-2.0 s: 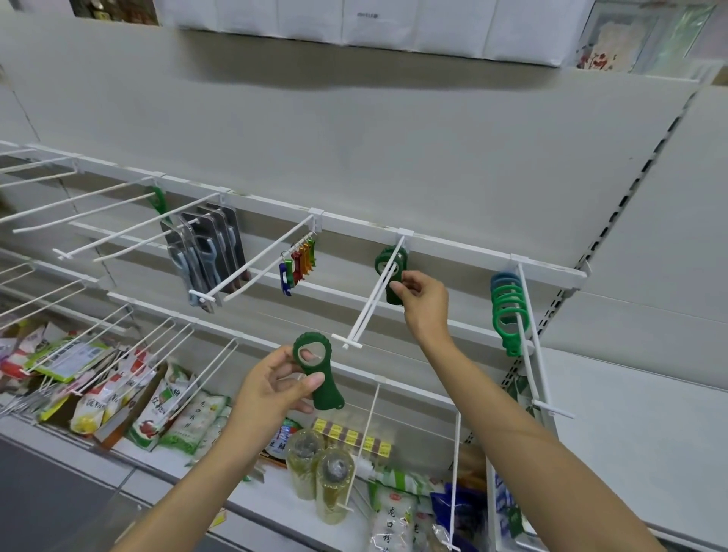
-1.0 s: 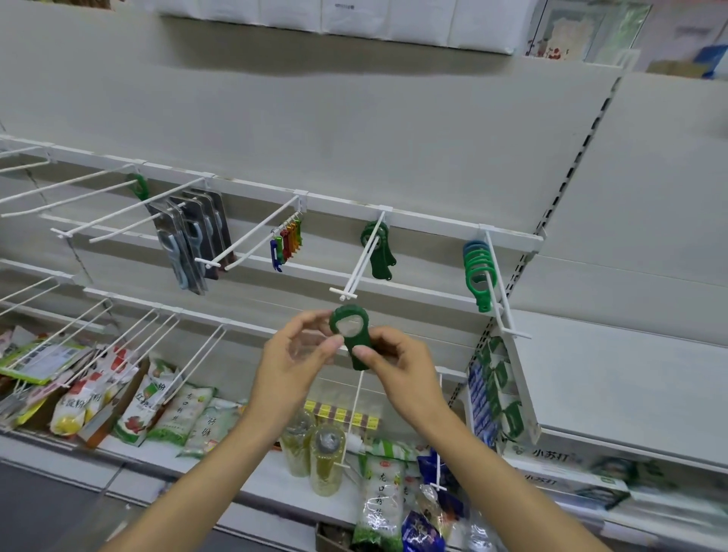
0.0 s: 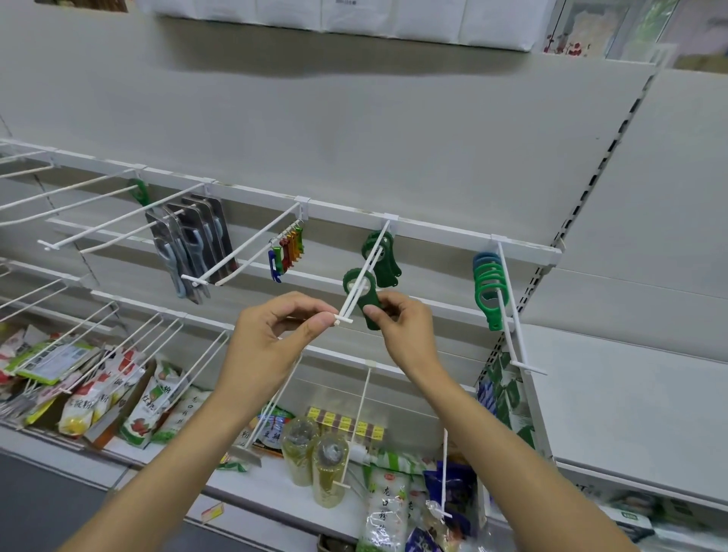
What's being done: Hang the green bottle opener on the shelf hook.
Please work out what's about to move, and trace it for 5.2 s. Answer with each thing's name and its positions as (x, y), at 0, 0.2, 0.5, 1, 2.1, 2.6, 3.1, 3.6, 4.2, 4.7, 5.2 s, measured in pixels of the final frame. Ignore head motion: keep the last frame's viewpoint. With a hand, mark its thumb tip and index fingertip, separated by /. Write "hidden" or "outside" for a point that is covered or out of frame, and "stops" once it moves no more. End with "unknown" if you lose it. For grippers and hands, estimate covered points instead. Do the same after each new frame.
dark green bottle opener: (366, 298) (375, 278) (376, 272) (376, 269) (380, 260) stops
left hand: (329, 318)/(335, 314) (329, 320)/(335, 313) (329, 318)/(333, 312) (329, 319)/(335, 314) (327, 320)/(333, 314) (322, 344)/(329, 325) (458, 423)/(469, 397) outside outside outside outside
right hand: (368, 307)/(362, 306) (375, 288)/(370, 286) (377, 283)/(372, 281) (378, 281)/(374, 284) (384, 272)/(379, 279) (394, 300)/(400, 286) (504, 436)/(508, 407) outside outside outside outside

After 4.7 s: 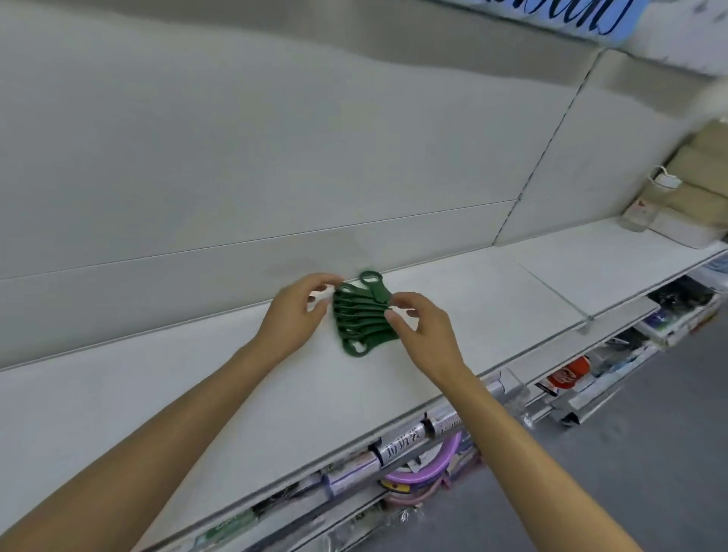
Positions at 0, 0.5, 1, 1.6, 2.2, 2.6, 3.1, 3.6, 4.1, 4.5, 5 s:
dark green bottle opener: (378, 288) (379, 280) (386, 283) (356, 276) (82, 533) hidden hidden hidden hidden hidden hidden
dark green bottle opener: (355, 290) (359, 289) (340, 272) (307, 308) outside hidden hidden hidden hidden hidden hidden
left hand: (321, 303)/(342, 283) (344, 289)/(352, 285) (319, 256)/(322, 266) (303, 313)/(292, 309) outside unknown
right hand: (389, 311)/(391, 300) (384, 284)/(383, 278) (387, 287)/(379, 275) (351, 276)/(347, 285) (73, 526)/(71, 520) unknown

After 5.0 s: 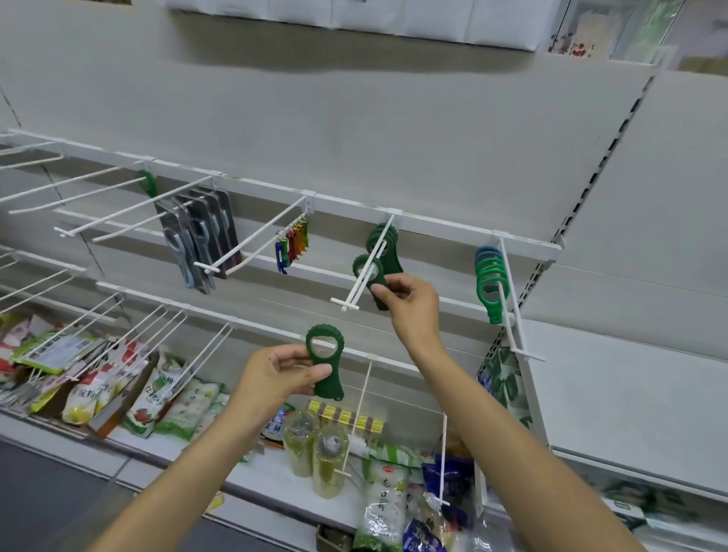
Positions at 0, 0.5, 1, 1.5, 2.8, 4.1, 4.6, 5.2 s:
dark green bottle opener: (374, 280) (384, 258) (387, 254) (387, 254) (387, 254) hidden hidden hidden
dark green bottle opener: (326, 362) (320, 354) (330, 354) (348, 347) (374, 278) (388, 263) stops
left hand: (325, 373)/(326, 356) (320, 364)/(319, 347) (324, 360)/(327, 345) (344, 356)/(348, 343) (336, 306)/(340, 301) (332, 326)/(339, 316) (429, 395)/(440, 375) outside
right hand: (374, 287)/(373, 286) (385, 266)/(384, 266) (400, 278)/(406, 273) (352, 364)/(347, 349) (375, 287)/(375, 295) (398, 289)/(403, 283) (477, 408)/(481, 381) outside

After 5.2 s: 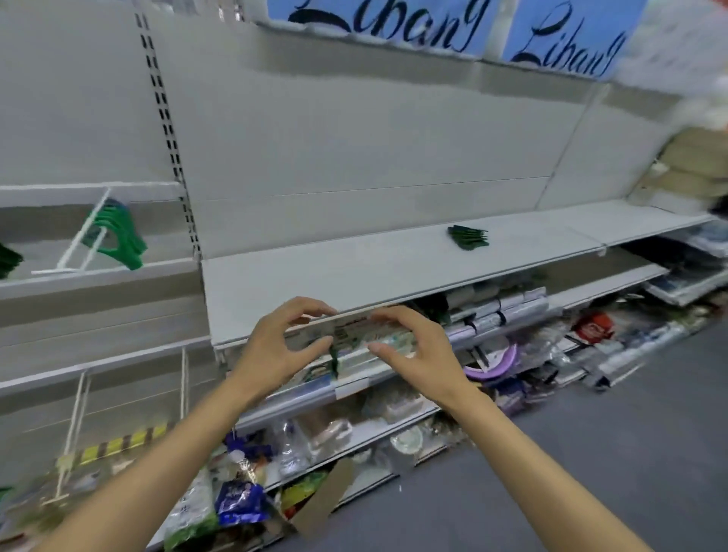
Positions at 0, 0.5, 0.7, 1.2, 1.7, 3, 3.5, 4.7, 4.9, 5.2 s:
dark green bottle opener: hidden hidden hidden (490, 215) (477, 221) (468, 209) (441, 209) (45, 372) outside outside
dark green bottle opener: hidden hidden hidden (477, 222) (468, 227) (452, 213) (435, 224) outside outside outside
left hand: (331, 338)/(336, 316) (461, 300)/(469, 284) (474, 268)/(479, 256) (452, 228)/(466, 215) (457, 228)/(462, 222) (453, 215)/(433, 212) (427, 228)/(423, 225) outside outside outside
right hand: (371, 341)/(372, 317) (492, 304)/(489, 285) (501, 278)/(500, 264) (505, 229)/(499, 223) (487, 226)/(473, 223) (468, 212)/(467, 216) (441, 223)/(432, 218) (50, 388)/(28, 372) outside outside

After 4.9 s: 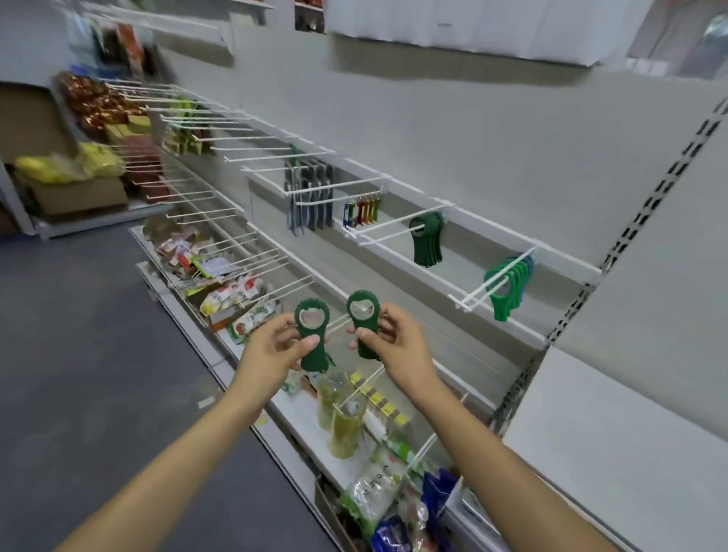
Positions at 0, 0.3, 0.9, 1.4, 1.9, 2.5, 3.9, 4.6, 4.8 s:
dark green bottle opener: (365, 323) (340, 278) (326, 246) (375, 235) (405, 226) (399, 221) stops
dark green bottle opener: (313, 335) (307, 293) (308, 282) (326, 275) (338, 268) (337, 262) (362, 268) (365, 254) (379, 250)
left hand: (316, 337)/(315, 323) (310, 300)/(312, 285) (312, 287)/(320, 272) (327, 282)/(334, 268) (339, 276)/(344, 263) (337, 268)/(342, 254) (342, 231)/(349, 230) stops
right hand: (358, 330)/(358, 314) (346, 291)/(346, 276) (350, 269)/(350, 258) (389, 256)/(392, 254) (415, 248)/(419, 251) (420, 253)/(432, 249) (368, 286)/(366, 275) (369, 270)/(368, 260) (382, 265)/(380, 257)

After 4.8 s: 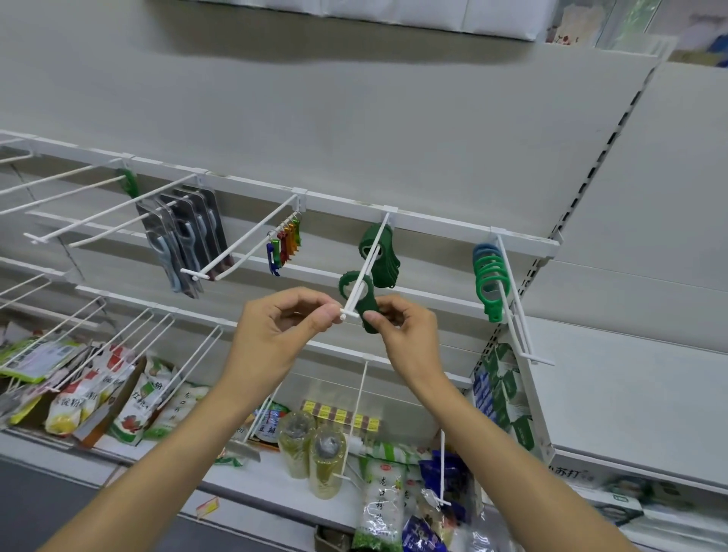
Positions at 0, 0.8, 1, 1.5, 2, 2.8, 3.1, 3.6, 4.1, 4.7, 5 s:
dark green bottle opener: (364, 302) (378, 261) (377, 259) (380, 262) (380, 262) hidden hidden hidden hidden hidden hidden
left hand: (334, 311)/(339, 307) (334, 312)/(341, 306) (333, 311)/(341, 306) (333, 348)/(342, 332) (541, 474)/(567, 453) outside outside outside outside outside outside
right hand: (367, 315)/(363, 307) (385, 276)/(380, 267) (382, 275)/(376, 270) (424, 335)/(429, 312) (624, 516)/(622, 474) outside outside outside outside outside outside

